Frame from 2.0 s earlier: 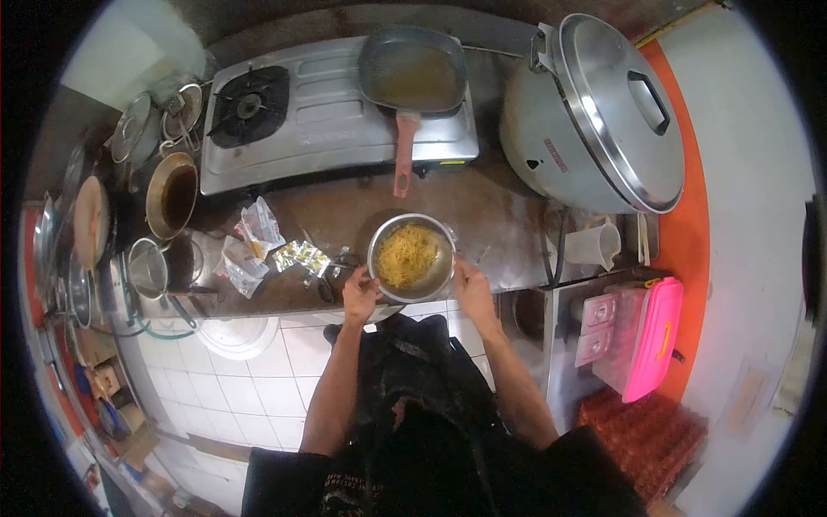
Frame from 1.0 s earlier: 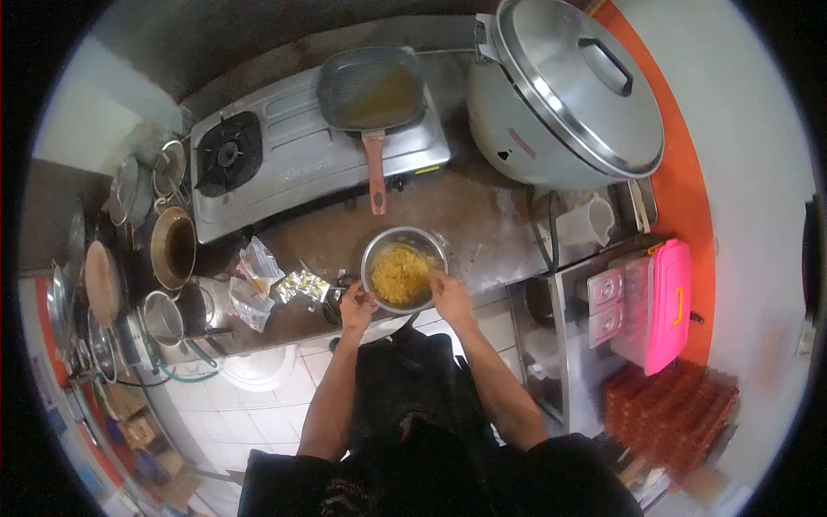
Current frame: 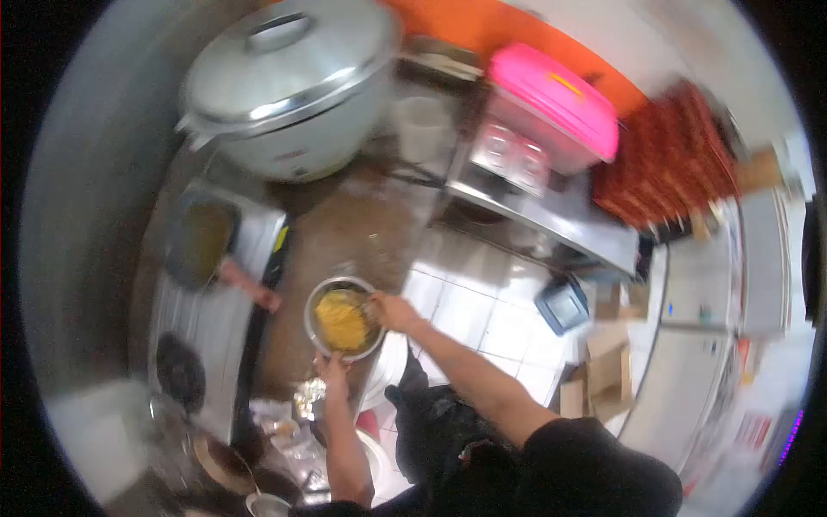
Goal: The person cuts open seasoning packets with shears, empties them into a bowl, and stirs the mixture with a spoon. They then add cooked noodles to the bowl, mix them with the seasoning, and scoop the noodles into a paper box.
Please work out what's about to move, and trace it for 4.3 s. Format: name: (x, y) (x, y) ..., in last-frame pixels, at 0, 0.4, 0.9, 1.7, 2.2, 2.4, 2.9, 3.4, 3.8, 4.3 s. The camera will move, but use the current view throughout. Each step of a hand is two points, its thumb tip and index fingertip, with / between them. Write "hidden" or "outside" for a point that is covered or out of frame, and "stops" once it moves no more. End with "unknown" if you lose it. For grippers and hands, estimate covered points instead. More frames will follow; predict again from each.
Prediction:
stainless steel mixing bowl: (345, 319) (457, 349) (642, 370) (709, 349) (737, 313) (739, 296) (744, 251) (736, 194) (724, 152) (709, 127)
metal serving spoon: (366, 306) (505, 349) (650, 380) (708, 360) (737, 319) (738, 302) (745, 256) (735, 197) (723, 157) (708, 133)
cooked yellow noodles: (341, 321) (453, 348) (641, 368) (710, 345) (737, 310) (738, 294) (744, 250) (735, 193) (723, 151) (708, 126)
left hand: (338, 352)/(323, 346) (435, 376)/(419, 355) (627, 370)/(627, 351) (710, 336)/(708, 335) (736, 304)/(734, 300) (740, 285)/(736, 285) (743, 241)/(740, 241) (737, 186)/(733, 187) (724, 142)/(719, 142) (708, 118)/(706, 118)
right hand: (371, 308)/(370, 296) (508, 357)/(511, 354) (650, 389)/(645, 392) (709, 366)/(705, 368) (738, 326)/(736, 330) (739, 308)/(737, 312) (747, 261)/(745, 263) (738, 201)/(736, 202) (726, 162)/(726, 164) (713, 137)/(712, 138)

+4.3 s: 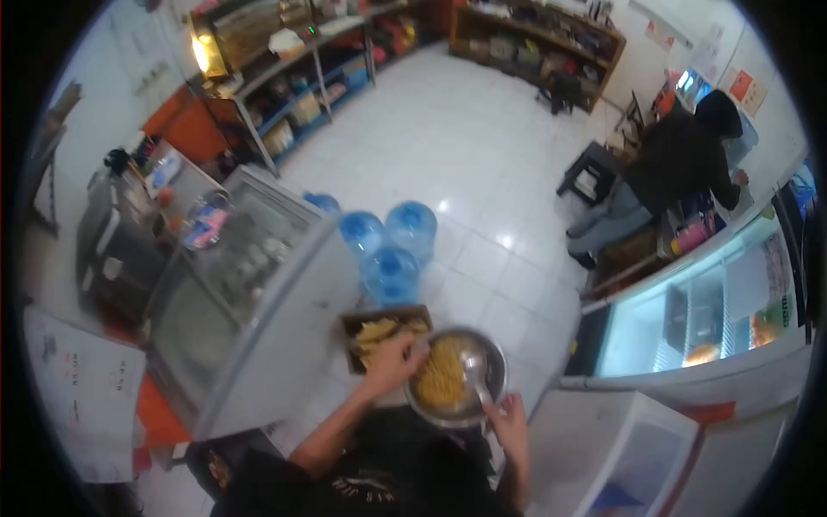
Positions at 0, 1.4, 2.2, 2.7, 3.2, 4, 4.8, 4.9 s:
stainless steel mixing bowl: (456, 377) (448, 67) (339, 40) (301, 35) (273, 42) (268, 47) (270, 40) (270, 39)
metal serving spoon: (479, 384) (456, 72) (344, 40) (305, 31) (279, 37) (274, 45) (277, 39) (277, 38)
cooked yellow noodles: (443, 374) (448, 69) (344, 40) (299, 31) (276, 38) (272, 48) (267, 42) (268, 41)
left hand: (427, 351)/(413, 352) (430, 66)/(431, 73) (325, 42)/(326, 46) (292, 38)/(294, 40) (264, 46)/(267, 47) (262, 49)/(262, 51) (263, 43)/(267, 44) (263, 41)/(267, 42)
right hand: (490, 405)/(504, 399) (472, 76)/(459, 71) (358, 35)/(348, 38) (319, 28)/(311, 29) (292, 30)/(285, 34) (285, 40)/(278, 44) (281, 36)/(277, 41) (281, 34)/(278, 39)

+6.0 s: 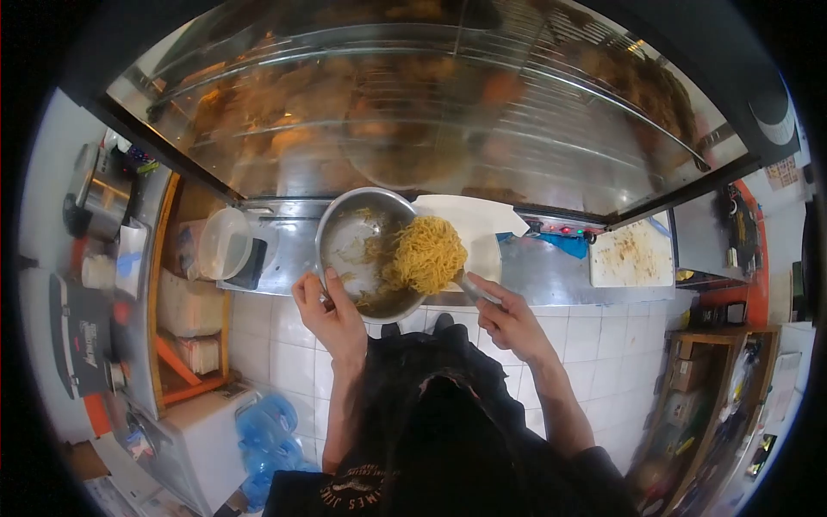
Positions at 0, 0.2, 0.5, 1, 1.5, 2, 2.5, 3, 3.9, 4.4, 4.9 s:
stainless steel mixing bowl: (372, 255) (379, 257) (386, 260) (388, 259) (395, 259) (396, 259) (389, 257) (377, 261) (396, 261) (384, 251) (381, 250)
metal serving spoon: (461, 280) (468, 276) (468, 276) (469, 255) (460, 273) (442, 271) (476, 265) (439, 272) (410, 260) (420, 281) (464, 269)
cooked yellow noodles: (425, 255) (432, 254) (431, 259) (426, 259) (443, 255) (455, 250) stops
left hand: (333, 274)/(332, 274) (347, 280)/(344, 279) (365, 283)/(360, 283) (378, 283)/(375, 287) (386, 284)/(381, 285) (376, 287)/(373, 285) (373, 284)/(367, 280) (342, 294)/(343, 302) (358, 288)/(357, 300) stops
right hand: (482, 306)/(472, 280) (484, 302)/(475, 279) (482, 300)/(478, 273) (490, 302)/(484, 269) (486, 302)/(482, 278) (479, 297)/(466, 276) (502, 294)/(498, 274) (474, 299)/(461, 278) (446, 301)/(431, 273) (449, 320)/(441, 290) (489, 311)/(484, 284)

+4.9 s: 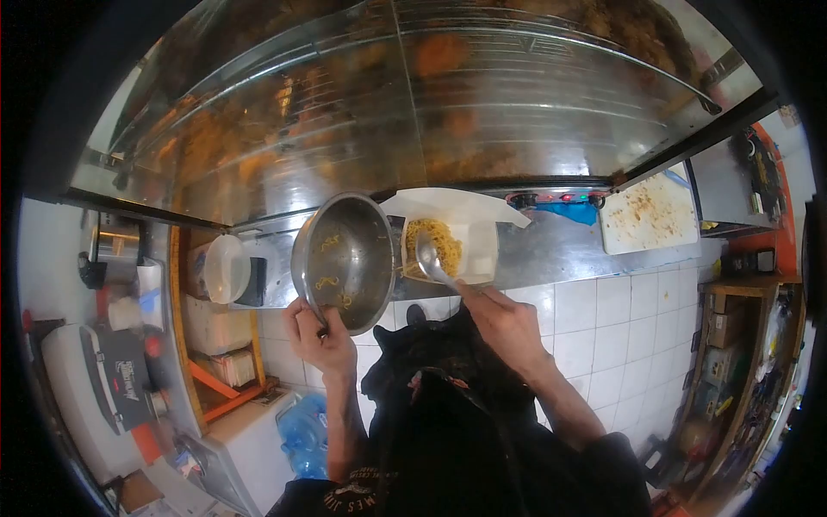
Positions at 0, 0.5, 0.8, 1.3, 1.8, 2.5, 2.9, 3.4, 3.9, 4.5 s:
stainless steel mixing bowl: (344, 264) (347, 264) (345, 264) (350, 261) (356, 259) (356, 262) (346, 267) (338, 274) (325, 276) (336, 277)
metal serving spoon: (437, 269) (400, 296) (393, 286) (429, 280) (433, 290) (378, 292) (431, 278) (441, 271) (447, 270) (438, 284)
left hand: (324, 305)/(323, 317) (313, 306)/(317, 330) (318, 304)/(319, 322) (332, 298)/(332, 314) (321, 295)/(324, 324) (323, 305)/(328, 333) (323, 304)/(325, 325) (310, 309)/(313, 336) (288, 317)/(288, 312) (287, 319)/(294, 324)
right hand: (472, 310)/(459, 284) (436, 321)/(427, 295) (437, 318)/(425, 296) (468, 322)/(459, 296) (485, 329)/(471, 306) (426, 333)/(412, 307) (472, 321)/(459, 289) (476, 307)/(466, 284) (477, 293)/(470, 273) (463, 310)/(459, 292)

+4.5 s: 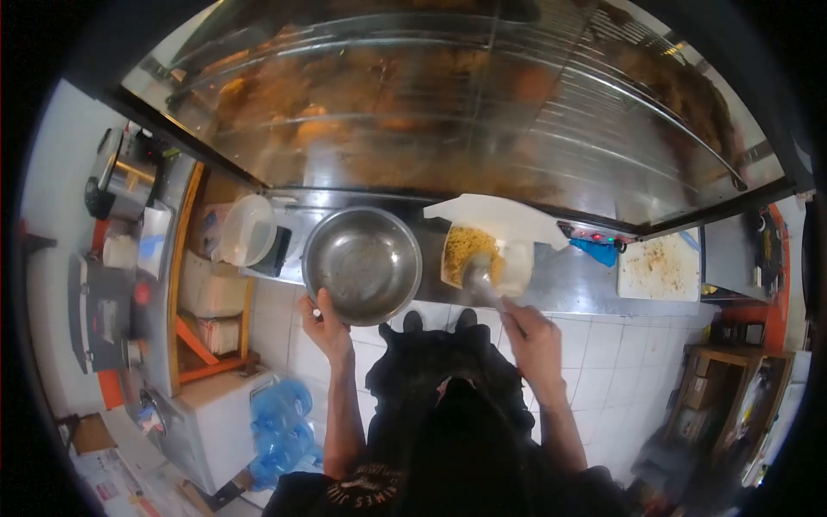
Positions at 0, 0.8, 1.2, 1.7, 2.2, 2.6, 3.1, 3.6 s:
stainless steel mixing bowl: (362, 265) (339, 298) (298, 408) (222, 451) hidden hidden hidden (188, 502)
metal serving spoon: (486, 290) (333, 330) (297, 434) (218, 479) hidden hidden hidden hidden
left hand: (319, 295)/(324, 301) (290, 343)/(295, 345) (288, 465)/(291, 461) outside (377, 482)/(394, 476) (354, 477)/(367, 470) outside outside
right hand: (504, 318)/(503, 301) (390, 350)/(383, 335) (308, 415)/(311, 409) (221, 474)/(223, 472) (200, 508)/(201, 505) outside outside outside

